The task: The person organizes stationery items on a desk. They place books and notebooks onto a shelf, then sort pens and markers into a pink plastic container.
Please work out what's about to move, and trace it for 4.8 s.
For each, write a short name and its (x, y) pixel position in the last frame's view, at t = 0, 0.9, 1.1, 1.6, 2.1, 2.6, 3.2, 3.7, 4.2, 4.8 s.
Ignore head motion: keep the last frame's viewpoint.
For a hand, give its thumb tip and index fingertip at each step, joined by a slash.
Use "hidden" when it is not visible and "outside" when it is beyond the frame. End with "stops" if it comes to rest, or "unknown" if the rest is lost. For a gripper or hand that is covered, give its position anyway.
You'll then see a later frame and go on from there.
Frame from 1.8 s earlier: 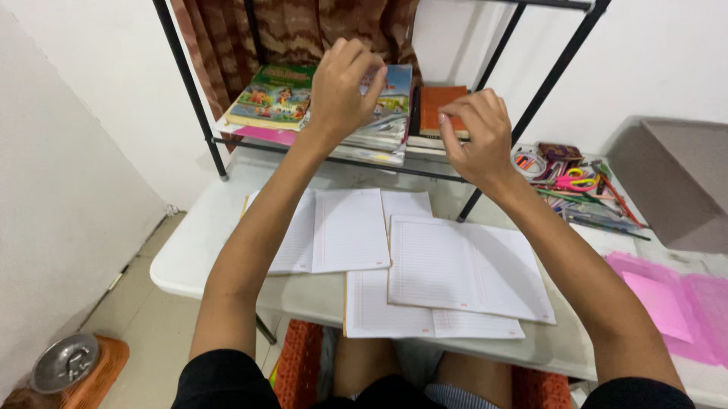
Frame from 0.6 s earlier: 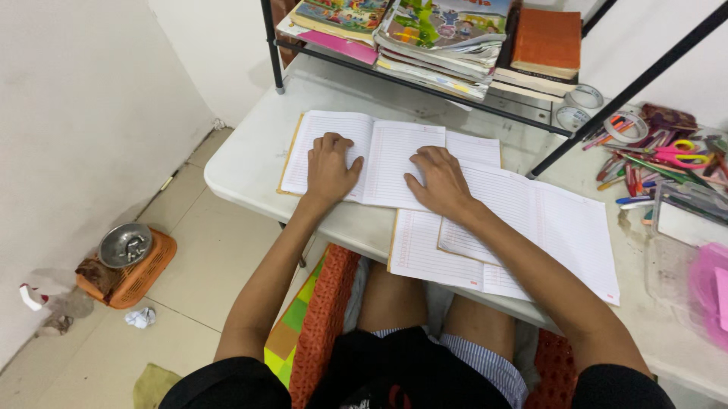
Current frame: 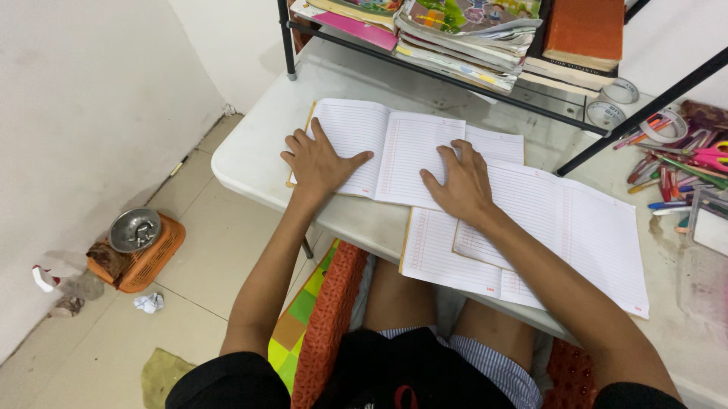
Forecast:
tan notebook with hexagon label: (382, 155) (396, 163) (416, 168) (432, 180) (441, 179) (493, 184) (531, 160) (604, 96) outside outside
left hand: (370, 159)/(311, 123) (358, 115)/(358, 96) (412, 118)/(412, 109) (487, 196)/(460, 188) (448, 182)/(446, 160) (446, 192)/(432, 152) (467, 172)/(477, 166) (495, 190)/(535, 112) outside outside
right hand: (425, 175)/(442, 150) (472, 165)/(483, 150) (472, 169)/(474, 156) (486, 169)/(475, 172) (481, 177)/(480, 167) (544, 182)/(537, 170) (590, 186)/(630, 159) (668, 128)/(667, 91) outside outside

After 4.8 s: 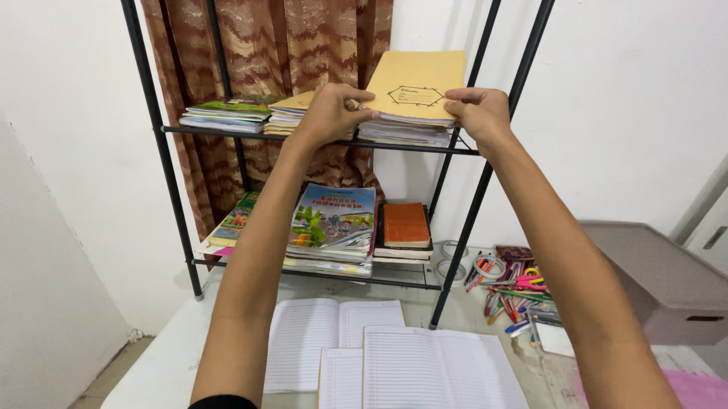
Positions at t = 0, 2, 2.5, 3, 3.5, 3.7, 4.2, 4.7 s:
tan notebook with oval label: (441, 373) (441, 373) (441, 373) (441, 373) (448, 388) (440, 393) (410, 397) (453, 377)
right hand: (449, 104)/(448, 96) (451, 197)/(455, 171) (463, 325)/(461, 311) (444, 353)/(444, 340) (440, 351)/(442, 331) (433, 349)/(434, 331) (438, 358)/(440, 348) (470, 325)/(461, 329)

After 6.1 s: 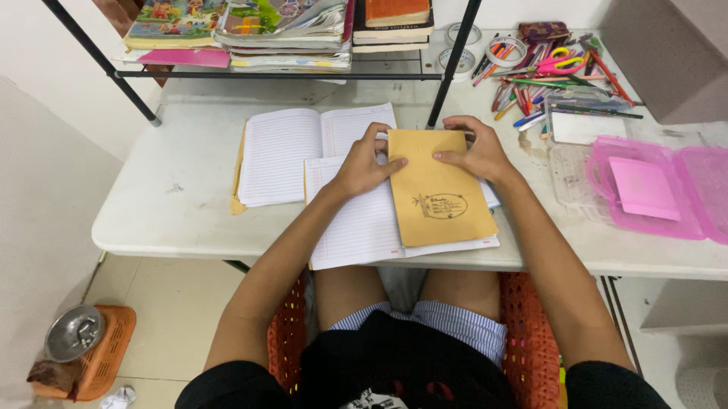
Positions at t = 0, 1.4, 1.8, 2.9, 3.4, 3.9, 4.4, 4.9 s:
tan notebook with oval label: (439, 187) (384, 136) (349, 113) outside outside outside outside outside
left hand: (404, 161)/(390, 131) (364, 142)/(367, 123) (346, 174)/(338, 119) outside outside outside outside outside
right hand: (436, 157)/(445, 124) (422, 161)/(421, 126) (412, 147)/(420, 89) outside outside outside outside outside

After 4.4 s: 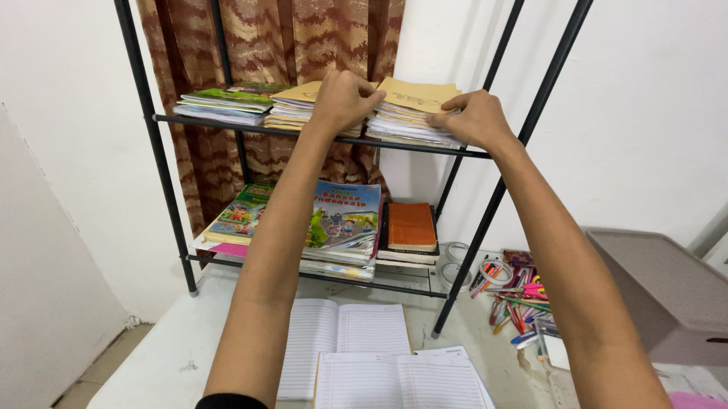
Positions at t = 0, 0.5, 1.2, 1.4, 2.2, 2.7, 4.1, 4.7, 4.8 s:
tan notebook with oval label: (398, 384) (398, 384) (398, 384) (398, 384) (398, 384) outside outside stops
right hand: (430, 122)/(449, 111) (432, 124)/(454, 113) (460, 145)/(467, 123) (470, 221)/(467, 205) (414, 369)/(414, 356) (404, 370)/(404, 357) (469, 384)/(463, 361) (468, 387)/(465, 356) (469, 383)/(466, 356)

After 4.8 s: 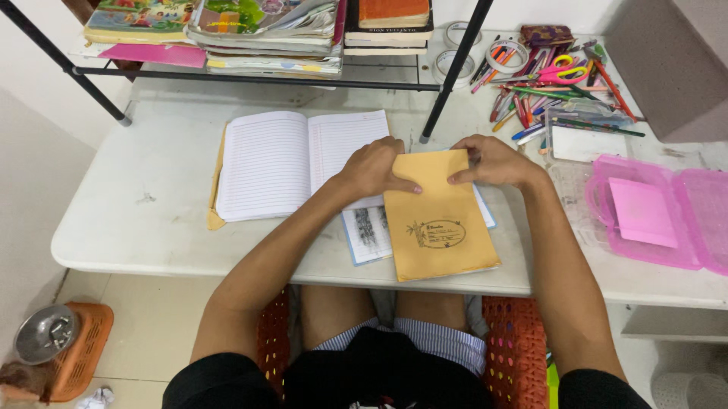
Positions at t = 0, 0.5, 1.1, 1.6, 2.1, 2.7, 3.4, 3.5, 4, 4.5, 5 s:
tan notebook with oval label: (439, 215) (434, 184) (417, 158) (380, 113) (260, 16) outside outside outside outside outside outside
left hand: (417, 196)/(396, 165) (411, 153)/(407, 133) (388, 151)/(399, 136) (341, 154)/(312, 68) (287, 151)/(239, 32) outside outside outside outside outside outside
right hand: (454, 183)/(452, 157) (464, 146)/(468, 133) (452, 159)/(442, 135) (414, 124)/(409, 102) (346, 26)/outside outside outside outside outside outside outside

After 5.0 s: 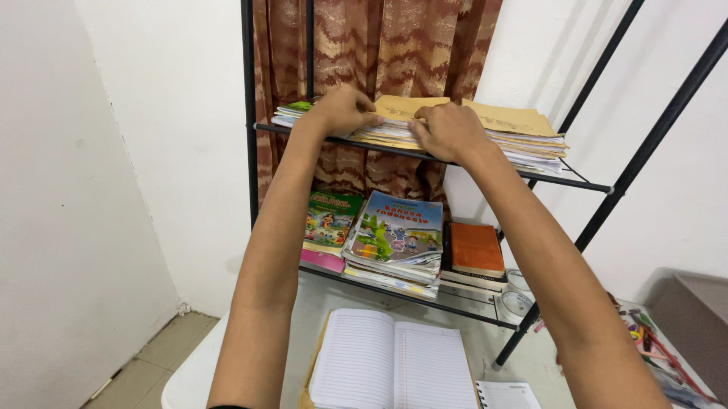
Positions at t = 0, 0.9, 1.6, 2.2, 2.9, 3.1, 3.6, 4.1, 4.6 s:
worn tan notebook with hexagon label and torn corner: (395, 364) (395, 364) (395, 364) (384, 365) (402, 370) (423, 386) (431, 388) (432, 389) (401, 338)
left hand: (380, 122)/(372, 112) (409, 284)/(407, 282) (382, 357)/(374, 343) (342, 347)/(305, 330) (385, 326)/(372, 283) (426, 358)/(416, 297) (452, 386)/(435, 350) (390, 384)/(374, 350) (351, 380)/(350, 334)
right hand: (412, 125)/(423, 126) (468, 293)/(468, 290) (467, 378)/(470, 369) (444, 362)/(449, 345) (448, 374)/(449, 358) (454, 366)/(456, 354) (459, 365)/(452, 357) (463, 365)/(454, 351) (443, 317)/(435, 299)

